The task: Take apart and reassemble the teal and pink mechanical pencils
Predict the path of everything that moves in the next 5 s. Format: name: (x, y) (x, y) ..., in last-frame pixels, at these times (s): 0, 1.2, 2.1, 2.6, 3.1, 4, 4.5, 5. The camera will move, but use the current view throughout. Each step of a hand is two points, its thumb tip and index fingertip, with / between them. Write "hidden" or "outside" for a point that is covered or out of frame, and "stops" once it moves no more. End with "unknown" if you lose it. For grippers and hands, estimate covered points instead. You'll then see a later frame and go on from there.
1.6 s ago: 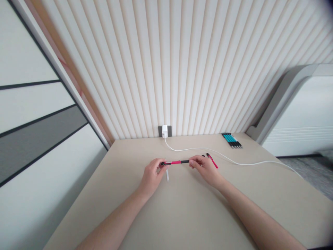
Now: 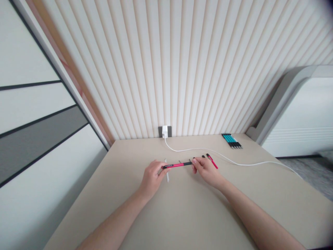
pink mechanical pencil with black grip: (178, 165) (176, 176) (176, 180) (173, 173) (169, 167) (217, 133) (225, 141) (224, 140)
left hand: (169, 168)/(169, 169) (177, 177)/(172, 156) (179, 179)/(176, 162) (174, 171)/(166, 153) (171, 167)/(169, 163) (172, 168)/(175, 172) (175, 170)/(177, 176) (175, 171)/(177, 177)
right hand: (192, 160)/(194, 172) (178, 191)/(183, 196) (179, 194)/(184, 198) (178, 188)/(180, 191) (180, 182)/(182, 188) (223, 144)/(223, 149) (230, 148)/(231, 152) (229, 146)/(232, 150)

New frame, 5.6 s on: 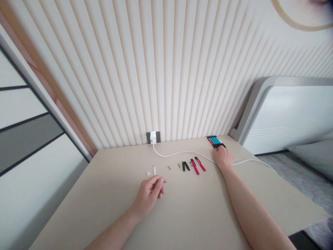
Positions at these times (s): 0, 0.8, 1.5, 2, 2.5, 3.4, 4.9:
right hand: (217, 149)/(218, 151) (218, 149)/(219, 151) (225, 150)/(228, 152) (221, 150)/(226, 151) (216, 149)/(226, 150) (218, 149)/(229, 149) (210, 147)/(212, 144)

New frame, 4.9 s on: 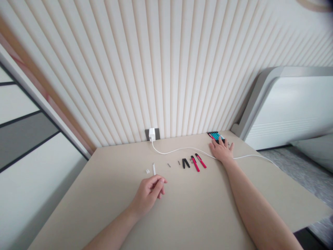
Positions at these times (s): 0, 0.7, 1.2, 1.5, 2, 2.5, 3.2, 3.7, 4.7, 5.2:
pink pencil barrel: (195, 164) (195, 164) (195, 164) (195, 164) (195, 164) (195, 164) (195, 164) (195, 164) (195, 159) (173, 167)
black pencil grip: (184, 164) (184, 164) (184, 164) (184, 164) (184, 164) (178, 166) (169, 168) (161, 180) stops
left hand: (164, 180)/(167, 186) (165, 180)/(167, 186) (165, 180)/(168, 187) (165, 181)/(168, 187) (158, 180)/(161, 178) (162, 183)/(165, 184) (161, 182)/(165, 172) (163, 181)/(166, 180) (162, 181)/(163, 180) (163, 185)/(169, 178)
right hand: (211, 143)/(212, 140) (217, 144)/(223, 141) (221, 146)/(226, 144) (221, 145)/(228, 143) (191, 154)/(187, 153) (183, 167)/(181, 163) (176, 169)/(171, 168) (170, 179)/(164, 177) (198, 161)/(197, 158) (177, 171)/(172, 164)

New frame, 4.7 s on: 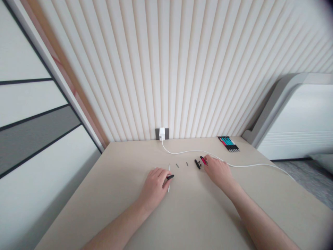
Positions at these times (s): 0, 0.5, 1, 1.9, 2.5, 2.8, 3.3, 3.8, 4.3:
pink pencil barrel: (204, 161) (183, 166) (181, 167) (181, 168) (176, 171) (172, 180) (180, 170) (180, 171) (179, 184)
black pencil grip: (170, 177) (172, 177) (178, 176) stops
thin white lead tube: (169, 170) (169, 170) (166, 173) (169, 174) (168, 175) (169, 172) (170, 175) (169, 175) (176, 173)
left hand: (170, 179)/(171, 179) (171, 183)/(177, 177) (165, 179)/(166, 177) (162, 178)/(166, 177) (162, 178)/(163, 180) (162, 178)/(162, 181) (162, 179)/(161, 181) (161, 180)/(161, 183) (168, 178)/(167, 182)
right hand: (207, 163)/(206, 161) (186, 171)/(181, 164) (184, 169)/(179, 166) (183, 171)/(178, 168) (182, 173)/(176, 170) (180, 181)/(171, 180) (184, 170)/(180, 166) (185, 166)/(182, 162) (179, 174)/(176, 174)

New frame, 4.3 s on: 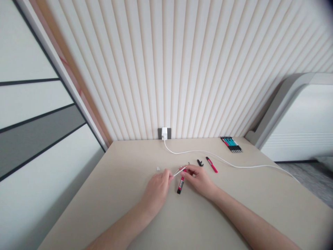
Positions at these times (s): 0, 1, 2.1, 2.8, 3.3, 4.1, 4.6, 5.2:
pink pencil barrel: (182, 183) (179, 176) (176, 174) (174, 176) (174, 181) hidden hidden hidden
thin white lead tube: (178, 172) (183, 171) (186, 166) (182, 172) (177, 179) (177, 181) (177, 178) (174, 166)
left hand: (170, 177)/(170, 181) (177, 182)/(178, 175) (174, 179)/(177, 176) (173, 178)/(175, 178) (176, 181)/(176, 183) (176, 182)/(175, 184) (175, 180)/(175, 182) (162, 170)/(162, 169)
right hand: (181, 173)/(179, 173) (187, 169)/(183, 173) (188, 167)/(184, 168) (183, 172)/(181, 172) (178, 180)/(182, 188) (190, 168)/(186, 169) (189, 166)/(185, 168) (187, 167)/(186, 171)

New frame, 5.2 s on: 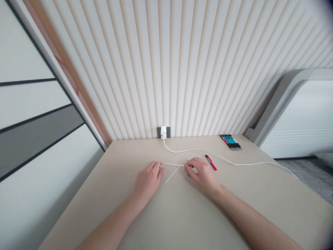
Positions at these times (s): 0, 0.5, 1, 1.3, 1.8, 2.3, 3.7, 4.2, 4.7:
pink pencil barrel: hidden hidden (156, 168) (156, 167) (166, 177) (166, 178) (156, 165) (163, 162) (166, 165)
thin white lead tube: (173, 165) (177, 167) (176, 167) (175, 167) (175, 166) (175, 166) (173, 172) (176, 162) (177, 166)
left hand: (161, 169)/(162, 167) (156, 168)/(156, 170) (155, 169)/(156, 171) (155, 167)/(156, 170) (177, 175)/(176, 178) (176, 175)/(178, 177) (154, 162)/(153, 156) (162, 164)/(166, 161) (165, 168)/(170, 164)
right hand: (186, 166)/(185, 170) (184, 173)/(187, 178) (184, 173)/(186, 177) (184, 173)/(185, 177) (180, 180)/(175, 176) (182, 178)/(174, 173) (183, 175)/(185, 179) (188, 164)/(188, 167) (187, 166)/(186, 169)

